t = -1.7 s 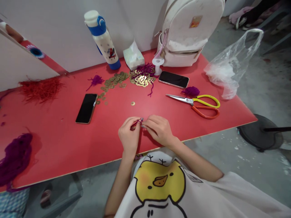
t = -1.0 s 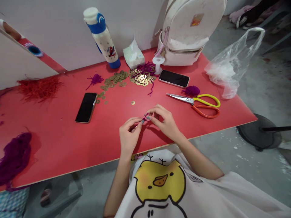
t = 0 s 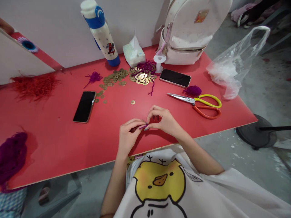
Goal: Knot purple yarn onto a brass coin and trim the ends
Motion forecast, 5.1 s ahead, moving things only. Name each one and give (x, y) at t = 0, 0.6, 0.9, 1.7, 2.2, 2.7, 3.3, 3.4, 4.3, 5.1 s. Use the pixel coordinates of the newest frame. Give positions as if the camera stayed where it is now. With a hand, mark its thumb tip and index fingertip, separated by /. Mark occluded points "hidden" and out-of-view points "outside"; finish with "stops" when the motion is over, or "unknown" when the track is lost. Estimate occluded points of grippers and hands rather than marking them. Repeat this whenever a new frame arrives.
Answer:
left hand: (143, 125)/(148, 126) (140, 122)/(142, 122) (142, 121)/(141, 121) (146, 124)/(143, 122) (143, 125)/(146, 123) (143, 126)/(144, 127) (139, 122)/(139, 125) (139, 122)/(138, 124) (138, 124)/(140, 126) (139, 121)/(138, 122)
right hand: (142, 127)/(148, 125) (144, 125)/(146, 126) (143, 127)/(145, 129) (145, 118)/(152, 125) (151, 113)/(151, 118) (148, 124)/(145, 127) (146, 129)/(146, 130) (145, 131)/(147, 131) (146, 124)/(145, 127) (142, 129)/(140, 134)

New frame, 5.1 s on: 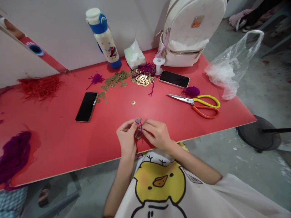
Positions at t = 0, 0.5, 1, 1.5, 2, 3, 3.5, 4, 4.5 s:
brass coin threaded with purple yarn: (140, 128) (139, 124) (143, 123) (144, 122) (143, 126) (143, 123) (141, 125) (143, 126) (145, 123)
left hand: (139, 120)/(138, 121) (137, 120)/(139, 120) (141, 124)/(143, 124) (140, 125)/(143, 124) (141, 126)/(144, 126) (140, 124)/(142, 123) (140, 124)/(139, 123) (143, 126)/(143, 125) (143, 126)/(143, 121)
right hand: (142, 128)/(140, 133) (141, 129)/(138, 129) (147, 117)/(145, 120) (148, 116)/(145, 121) (142, 124)/(144, 123) (148, 116)/(148, 118) (143, 130)/(143, 134) (144, 122)/(148, 129) (147, 115)/(151, 125)

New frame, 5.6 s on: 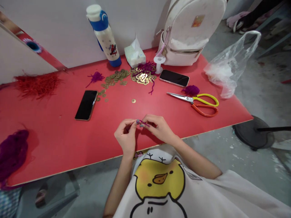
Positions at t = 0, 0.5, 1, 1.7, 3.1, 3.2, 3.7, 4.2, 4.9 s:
left hand: (135, 121)/(137, 122) (143, 125)/(143, 127) (140, 124)/(140, 126) (143, 125)/(141, 128) (140, 123)/(141, 123) (140, 124)/(142, 124) (140, 126)/(144, 126) (141, 127)/(145, 128) (138, 124)/(139, 122)
right hand: (143, 124)/(142, 128) (145, 117)/(146, 123) (146, 125)/(143, 127) (146, 123)/(141, 125) (146, 119)/(143, 120) (146, 120)/(143, 121) (144, 123)/(144, 122) (144, 125)/(146, 126) (144, 125)/(145, 126)

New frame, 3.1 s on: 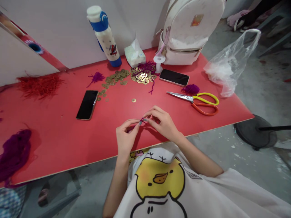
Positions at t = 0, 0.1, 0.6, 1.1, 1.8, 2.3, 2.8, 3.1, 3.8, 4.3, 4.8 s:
left hand: (140, 122)/(141, 122) (140, 123)/(142, 122) (140, 125)/(144, 125) (141, 125)/(145, 127) (139, 122)/(139, 121) (140, 122)/(139, 121) (145, 124)/(143, 123) (146, 125)/(141, 122) (148, 125)/(149, 125) (143, 119)/(145, 122) (139, 114)/(138, 125)
right hand: (146, 118)/(143, 119) (146, 119)/(143, 120) (144, 122)/(144, 121) (144, 124)/(146, 125) (144, 124)/(145, 125) (142, 128)/(142, 133) (145, 124)/(149, 126) (147, 119)/(150, 126) (147, 128)/(147, 126) (147, 122)/(144, 121) (149, 122)/(146, 123)

